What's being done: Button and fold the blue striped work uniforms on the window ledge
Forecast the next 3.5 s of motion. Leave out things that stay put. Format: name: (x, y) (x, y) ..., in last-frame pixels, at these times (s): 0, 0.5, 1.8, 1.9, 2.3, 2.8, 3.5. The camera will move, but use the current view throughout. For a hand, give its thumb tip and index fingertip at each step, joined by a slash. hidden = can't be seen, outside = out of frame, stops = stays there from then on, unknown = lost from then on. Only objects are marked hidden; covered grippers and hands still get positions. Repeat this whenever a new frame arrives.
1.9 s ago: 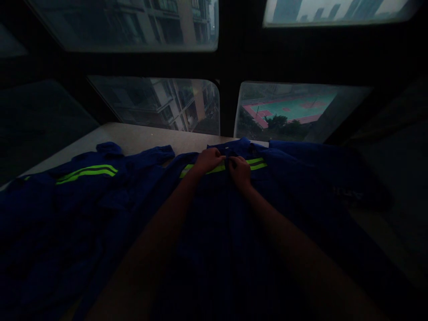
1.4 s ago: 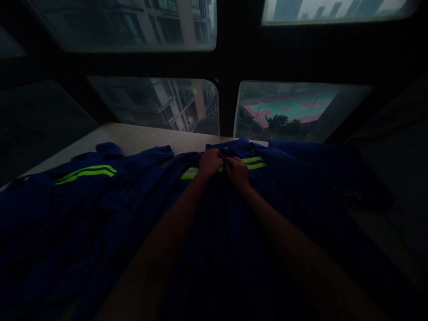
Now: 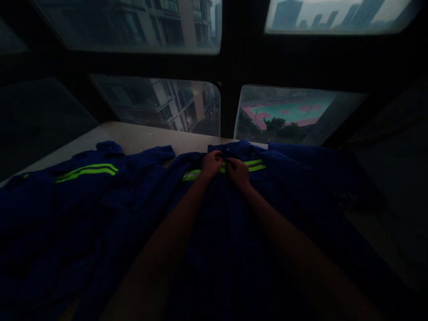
left hand: (220, 160)/(222, 154) (191, 160)/(188, 162) (143, 191)/(155, 180) (140, 233)/(157, 216) outside outside outside
right hand: (229, 165)/(225, 162) (253, 151)/(255, 148) (319, 194)/(316, 180) (330, 214)/(326, 199) outside/(409, 320) outside/(388, 295) outside

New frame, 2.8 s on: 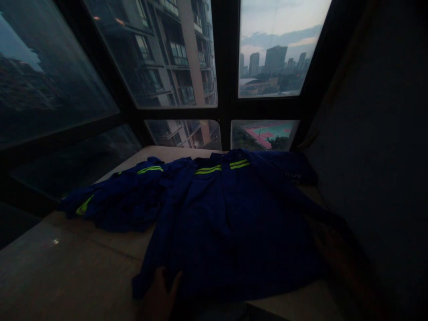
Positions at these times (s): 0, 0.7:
right hand: (315, 232)/(316, 223) (325, 247)/(320, 236)

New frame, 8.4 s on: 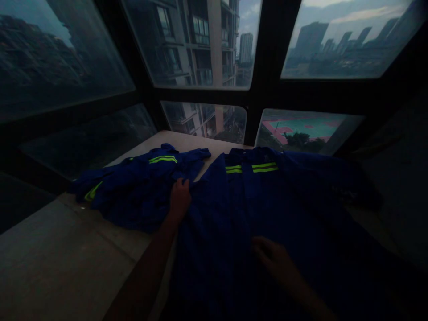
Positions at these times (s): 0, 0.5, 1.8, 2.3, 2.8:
blue work jacket with neon stripes: (251, 227) (247, 223) (243, 218) (249, 214) (253, 223)
left hand: (190, 189)/(193, 180) (218, 194)/(219, 183) (217, 194)/(218, 183) (217, 188)/(218, 179) (197, 221)/(199, 210)
right hand: (253, 246)/(247, 242) (220, 180)/(215, 173) (226, 162)/(224, 158) (218, 217)/(215, 205) (210, 235)/(213, 217)

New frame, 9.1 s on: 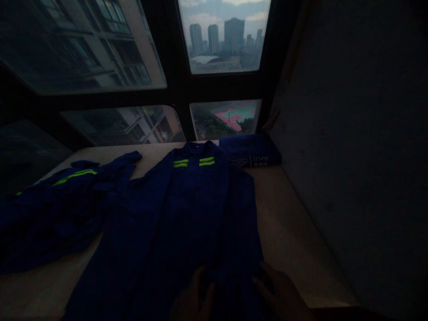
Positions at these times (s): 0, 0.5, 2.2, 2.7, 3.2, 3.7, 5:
blue work jacket with neon stripes: (191, 216) (192, 215) (191, 209) (192, 211) (192, 208) (195, 206) hidden
left hand: (212, 285)/(206, 271) (216, 172)/(208, 172) unknown
right hand: (254, 280)/(252, 265) (259, 188)/(259, 185) (249, 175)/(247, 175) stops

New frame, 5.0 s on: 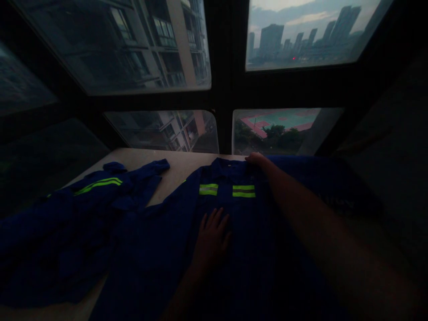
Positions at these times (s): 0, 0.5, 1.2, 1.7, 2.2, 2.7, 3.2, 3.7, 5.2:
blue work jacket with neon stripes: hidden (226, 254) (227, 254) (223, 254) (220, 264) (221, 274) (221, 270) (223, 280) (223, 275)
left hand: (229, 234)/(232, 216) (230, 234)/(232, 216) (229, 233)/(230, 216) (229, 220)/(227, 204) outside outside outside outside outside

